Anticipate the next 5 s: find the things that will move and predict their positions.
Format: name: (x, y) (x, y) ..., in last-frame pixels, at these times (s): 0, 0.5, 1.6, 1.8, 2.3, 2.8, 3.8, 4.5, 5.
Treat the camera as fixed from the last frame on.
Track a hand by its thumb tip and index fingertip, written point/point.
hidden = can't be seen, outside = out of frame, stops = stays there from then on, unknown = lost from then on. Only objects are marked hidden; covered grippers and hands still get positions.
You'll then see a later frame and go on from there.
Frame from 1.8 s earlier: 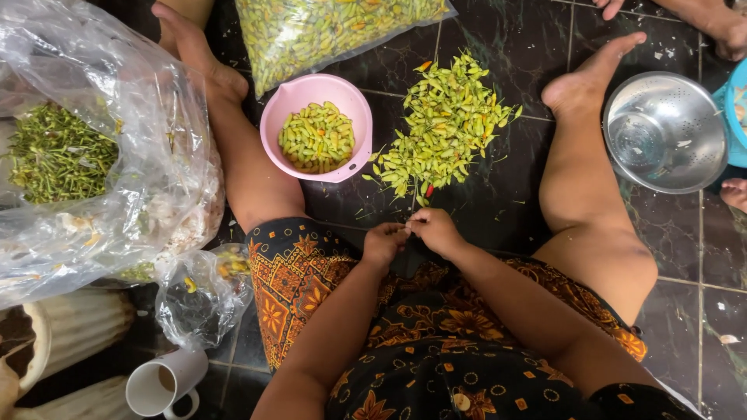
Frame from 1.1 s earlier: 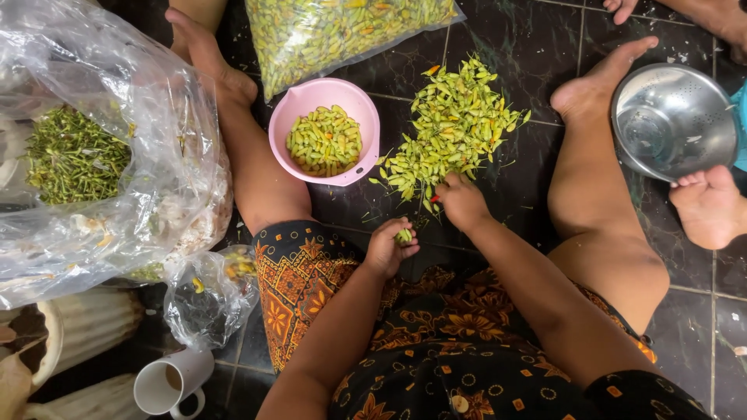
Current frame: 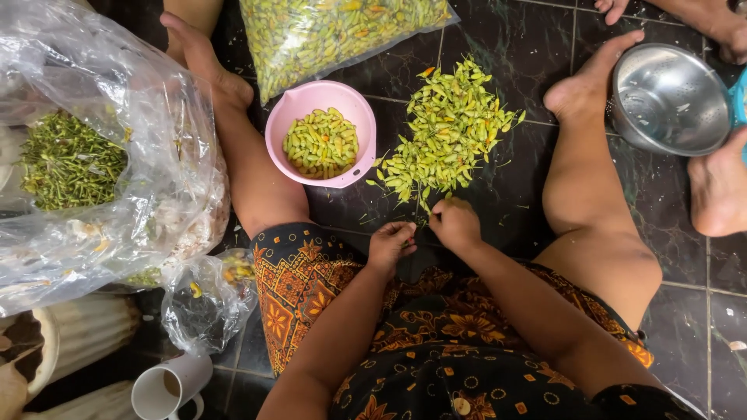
left hand: (414, 224)/(410, 227) (412, 230)/(413, 235) (427, 233)/(421, 228) (427, 232)/(426, 227) (418, 226)/(410, 222) (418, 234)/(420, 231) (409, 232)/(410, 231) (426, 232)/(417, 225) (406, 231)/(401, 231)
right hand: (430, 217)/(436, 214) (422, 242)/(424, 242) (426, 221)/(427, 224) (434, 215)/(433, 211) (426, 202)/(427, 201) (433, 215)/(429, 222) (433, 200)/(435, 197) (451, 195)/(461, 191) (412, 239)/(411, 236)

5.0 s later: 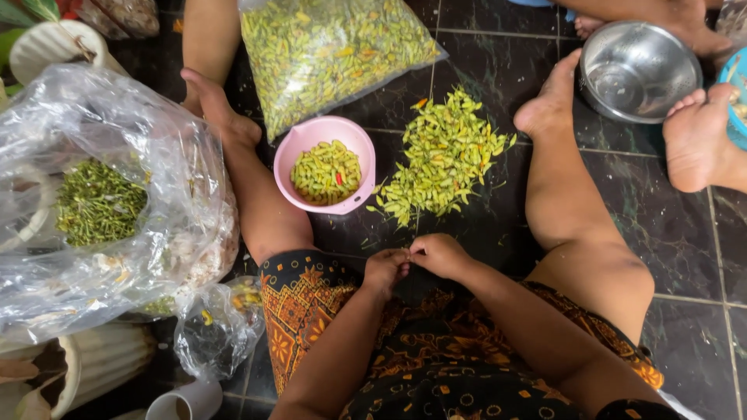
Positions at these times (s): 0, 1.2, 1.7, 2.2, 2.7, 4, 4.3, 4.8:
left hand: (409, 252)/(404, 253) (407, 243)/(409, 245) (402, 250)/(410, 247) (407, 235)/(406, 233) (360, 183)/(364, 179) (429, 272)/(429, 266) (418, 258)/(423, 256) (424, 250)/(422, 255)
right hand: (413, 259)/(413, 257) (423, 254)/(423, 253) (438, 215)/(444, 209) (278, 282)/(250, 272) (446, 198)/(446, 195) (442, 241)/(442, 240) (451, 224)/(457, 222) (426, 261)/(422, 245)

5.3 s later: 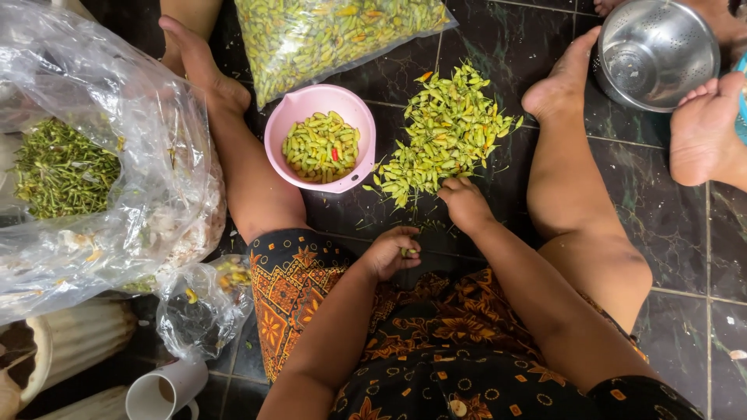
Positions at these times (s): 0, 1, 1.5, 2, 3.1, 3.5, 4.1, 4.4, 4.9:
small green chili pepper: hidden (463, 211) (461, 209) (413, 231) hidden hidden hidden hidden hidden
left hand: (413, 245)/(418, 230) (425, 238)/(424, 235) (402, 221)/(411, 220) (414, 228)/(412, 226) (402, 223)/(396, 214) (406, 216)/(407, 221) (355, 166)/(332, 141) (407, 216)/(396, 206) (405, 236)/(406, 231)
right hand: (442, 198)/(438, 194) (422, 225)/(422, 232) (454, 217)/(472, 213) (417, 237)/(421, 237) (426, 192)/(430, 183) (409, 220)/(410, 217) (407, 195)/(405, 189) (405, 214)/(404, 212) (415, 200)/(410, 186)

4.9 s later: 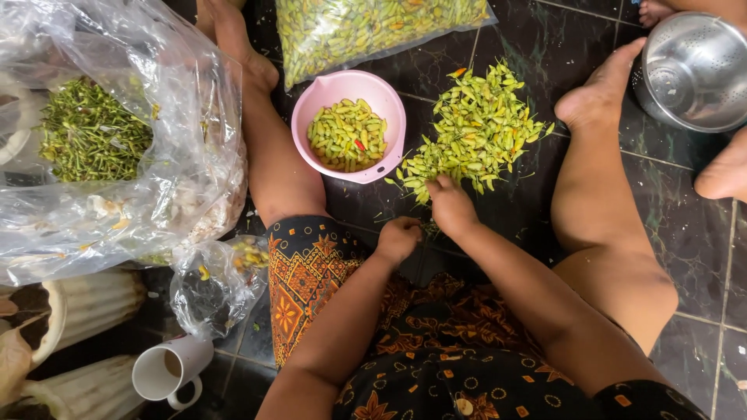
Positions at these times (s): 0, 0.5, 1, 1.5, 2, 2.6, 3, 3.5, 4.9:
left hand: (419, 232)/(420, 228) (415, 218)/(408, 218) (392, 216)/(391, 210) (421, 238)/(412, 235) (403, 215)/(399, 220) (424, 228)/(417, 225) (407, 186)/(405, 192) (414, 207)/(400, 200) (419, 233)/(416, 230)
right hand: (432, 197)/(428, 182) (416, 228)/(422, 227) (413, 210)/(423, 213) (414, 222)/(416, 220) (415, 204)/(413, 201) (424, 218)/(425, 218) (439, 206)/(435, 199) (420, 194)/(428, 195) (426, 218)/(425, 217)

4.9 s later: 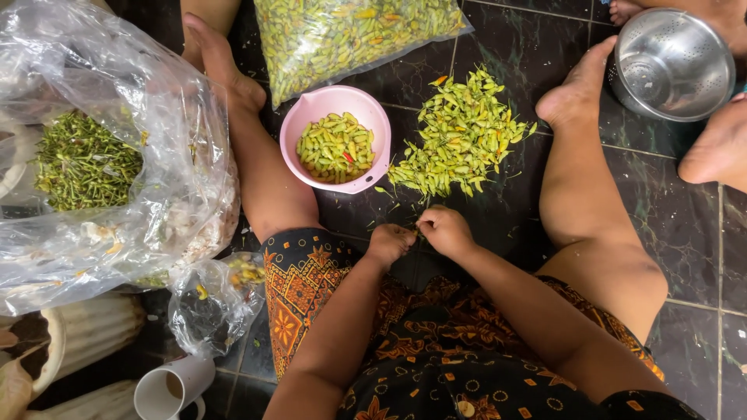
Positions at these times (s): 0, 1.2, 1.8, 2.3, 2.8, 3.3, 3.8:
handful of green chilies: hidden (401, 224) (401, 231) (401, 237) (413, 233) (414, 238) (414, 243)
left hand: (414, 240)/(412, 237) (393, 216)/(398, 218) (413, 220)/(408, 224) (406, 222)/(406, 225) (428, 240)/(420, 233) (428, 233)/(424, 231) (419, 233)/(424, 228)
right hand: (420, 224)/(419, 224) (424, 219)/(430, 219) (415, 234)/(417, 235) (443, 184)/(450, 187) (427, 229)/(428, 231) (436, 222)/(433, 220) (434, 222)/(435, 218)

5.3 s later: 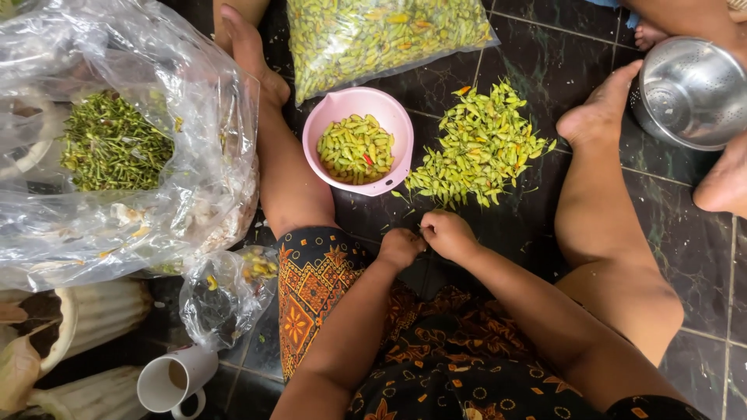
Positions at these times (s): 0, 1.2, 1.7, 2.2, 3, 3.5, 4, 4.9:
left hand: (422, 244)/(416, 248) (442, 242)/(435, 235) (429, 229)/(429, 225) (428, 227)/(426, 232) (423, 232)/(426, 234) (430, 229)/(426, 231) (420, 227)/(421, 226) (435, 232)/(427, 229)
right hand: (426, 230)/(425, 228) (444, 243)/(433, 230) (441, 233)/(441, 236) (448, 220)/(452, 222) (455, 213)/(465, 209) (439, 241)/(439, 243) (466, 222)/(470, 221) (457, 224)/(463, 221)

